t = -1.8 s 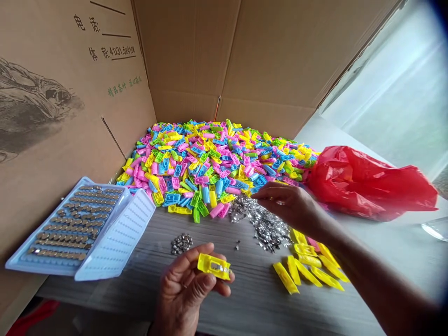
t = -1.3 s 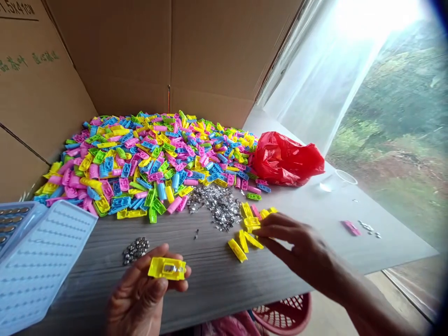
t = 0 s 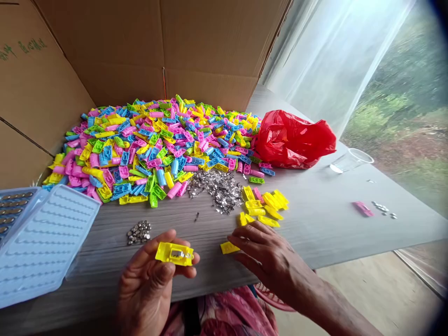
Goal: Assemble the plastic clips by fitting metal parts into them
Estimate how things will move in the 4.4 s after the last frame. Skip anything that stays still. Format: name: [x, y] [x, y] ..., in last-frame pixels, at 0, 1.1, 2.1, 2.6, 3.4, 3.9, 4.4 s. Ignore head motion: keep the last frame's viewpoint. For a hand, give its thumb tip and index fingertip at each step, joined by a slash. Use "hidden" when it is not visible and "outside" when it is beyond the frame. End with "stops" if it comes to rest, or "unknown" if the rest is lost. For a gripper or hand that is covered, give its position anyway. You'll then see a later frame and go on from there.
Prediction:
yellow plastic shell with metal insert: [174, 254] [154, 281] [130, 297] [131, 305] [157, 283] [176, 260] [187, 270]
yellow plastic cover: [230, 247] [210, 242] [156, 279] [153, 287] [167, 273] [181, 253] [190, 262]
left hand: [174, 258]/[171, 238] [174, 272]/[170, 245] [171, 290]/[168, 252] [187, 292]/[162, 259] [171, 280]/[166, 266] [181, 256]/[175, 243] [196, 265]/[189, 242]
right hand: [236, 250]/[228, 248] [213, 255]/[205, 242] [186, 283]/[164, 263] unknown

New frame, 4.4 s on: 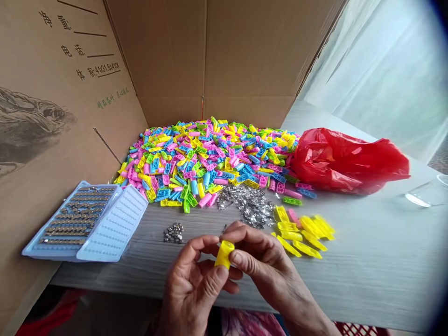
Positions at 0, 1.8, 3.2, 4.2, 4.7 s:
yellow plastic shell with metal insert: [224, 256] [370, 219] stops
yellow plastic cover: [224, 254] [370, 218] [369, 222] stops
pink plastic shell: [211, 200] [211, 200] [211, 200] [216, 241] [220, 266]
left hand: [228, 262]/[221, 243] [245, 264]/[240, 258] [224, 255]/[224, 258] [210, 230]/[211, 230] [230, 265]/[227, 253]
right hand: [230, 256]/[225, 248] [370, 222]/[373, 225] [215, 199]/[214, 204] [224, 255]/[223, 236] [235, 269]/[225, 255]

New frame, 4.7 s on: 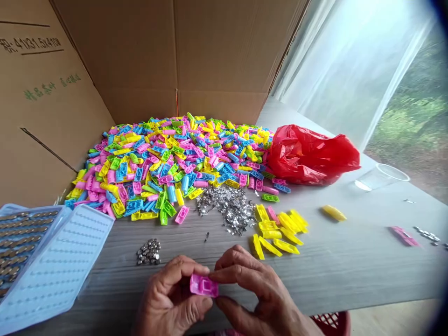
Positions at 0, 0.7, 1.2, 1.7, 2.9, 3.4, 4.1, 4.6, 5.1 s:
pink plastic shell: [204, 286] [195, 261] [194, 259] [203, 265] [204, 281] [202, 279] [204, 282] [209, 286] [204, 271]
small metal part with wire legs: hidden hidden hidden [246, 228] [216, 275] [213, 272] [215, 276] [220, 285] hidden
left hand: [213, 296]/[210, 279] [200, 261]/[195, 249] [200, 261]/[195, 251] [207, 266]/[201, 253] [208, 287]/[209, 270] [206, 282]/[207, 267] [211, 291]/[209, 273] [215, 294]/[214, 276] [176, 288]/[180, 274]
right hand: [219, 298]/[207, 286] [248, 226]/[255, 237] [247, 221]/[248, 229] [246, 230]/[249, 234] [221, 279]/[220, 281] [215, 276]/[214, 280] [218, 286]/[214, 283] [221, 297]/[208, 281] [213, 271]/[208, 268]

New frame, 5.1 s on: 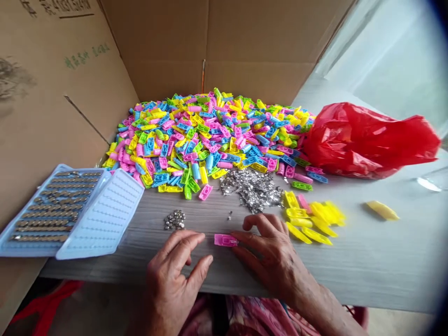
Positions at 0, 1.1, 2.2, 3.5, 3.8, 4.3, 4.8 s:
small round metal button cell: hidden hidden [198, 258] [194, 253] [184, 250] [168, 246] [178, 239]
left hand: [201, 249]/[206, 237] [179, 248]/[182, 239] [194, 259]/[201, 266] [195, 254]/[197, 258] [206, 263]/[208, 266] [169, 244]/[171, 247] [178, 239]/[181, 239]
right hand: [236, 241]/[230, 238] [195, 211]/[191, 218] [203, 258]/[195, 268] [212, 246]/[193, 260] [224, 258]/[199, 267] [188, 214]/[195, 222] [195, 237]/[187, 237]

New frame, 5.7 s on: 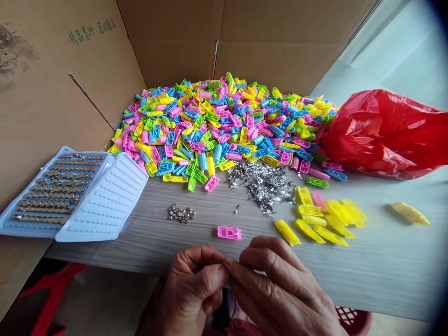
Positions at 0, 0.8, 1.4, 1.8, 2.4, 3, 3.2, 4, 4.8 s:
left hand: [228, 264]/[225, 272] [254, 272]/[248, 283] [229, 248]/[227, 228] [223, 236]/[229, 208] [219, 231]/[231, 215] [222, 234]/[231, 231] [222, 235]/[233, 230] [223, 231]/[235, 228] [225, 236]/[233, 229]
right hand: [243, 273]/[223, 268] [251, 273]/[246, 286] [243, 235]/[238, 239] [235, 228]/[230, 233] [231, 225]/[224, 227] [235, 227]/[225, 223] [237, 232]/[226, 222] [239, 232]/[223, 222] [238, 230]/[230, 230]

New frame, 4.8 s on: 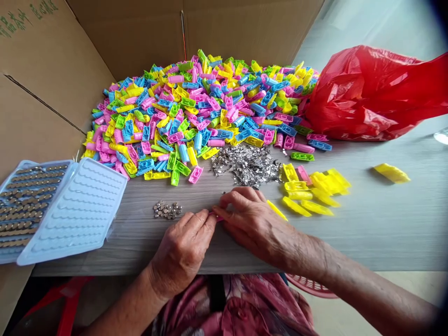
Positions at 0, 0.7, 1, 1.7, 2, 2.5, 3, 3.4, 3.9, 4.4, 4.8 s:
pink plastic shell: [216, 216] [216, 216] [216, 218] [211, 217] [213, 217] [213, 216] [216, 224] [226, 247] [228, 243] [214, 229] [219, 212]
small round metal button cell: hidden hidden hidden hidden hidden hidden [214, 225] [224, 246] [225, 244] hidden hidden
small round metal button cell: hidden hidden hidden hidden hidden hidden [216, 224] [227, 244] [227, 241] hidden hidden
left hand: [211, 228]/[219, 219] [211, 224]/[219, 221] [211, 222]/[218, 219] [209, 223]/[215, 225] [208, 222]/[216, 227] [209, 224]/[216, 228] [206, 233]/[217, 236] [213, 242]/[214, 222] [235, 240]/[227, 222] [220, 227]/[211, 231] [223, 214]/[215, 219]
right hand: [224, 219]/[217, 220] [219, 214]/[217, 222] [218, 214]/[216, 222] [216, 216]/[220, 226] [218, 214]/[216, 222] [219, 221]/[218, 227] [220, 230]/[210, 221] [232, 255]/[219, 244] [246, 252]/[219, 234] [233, 232]/[210, 229] [233, 212]/[212, 208]

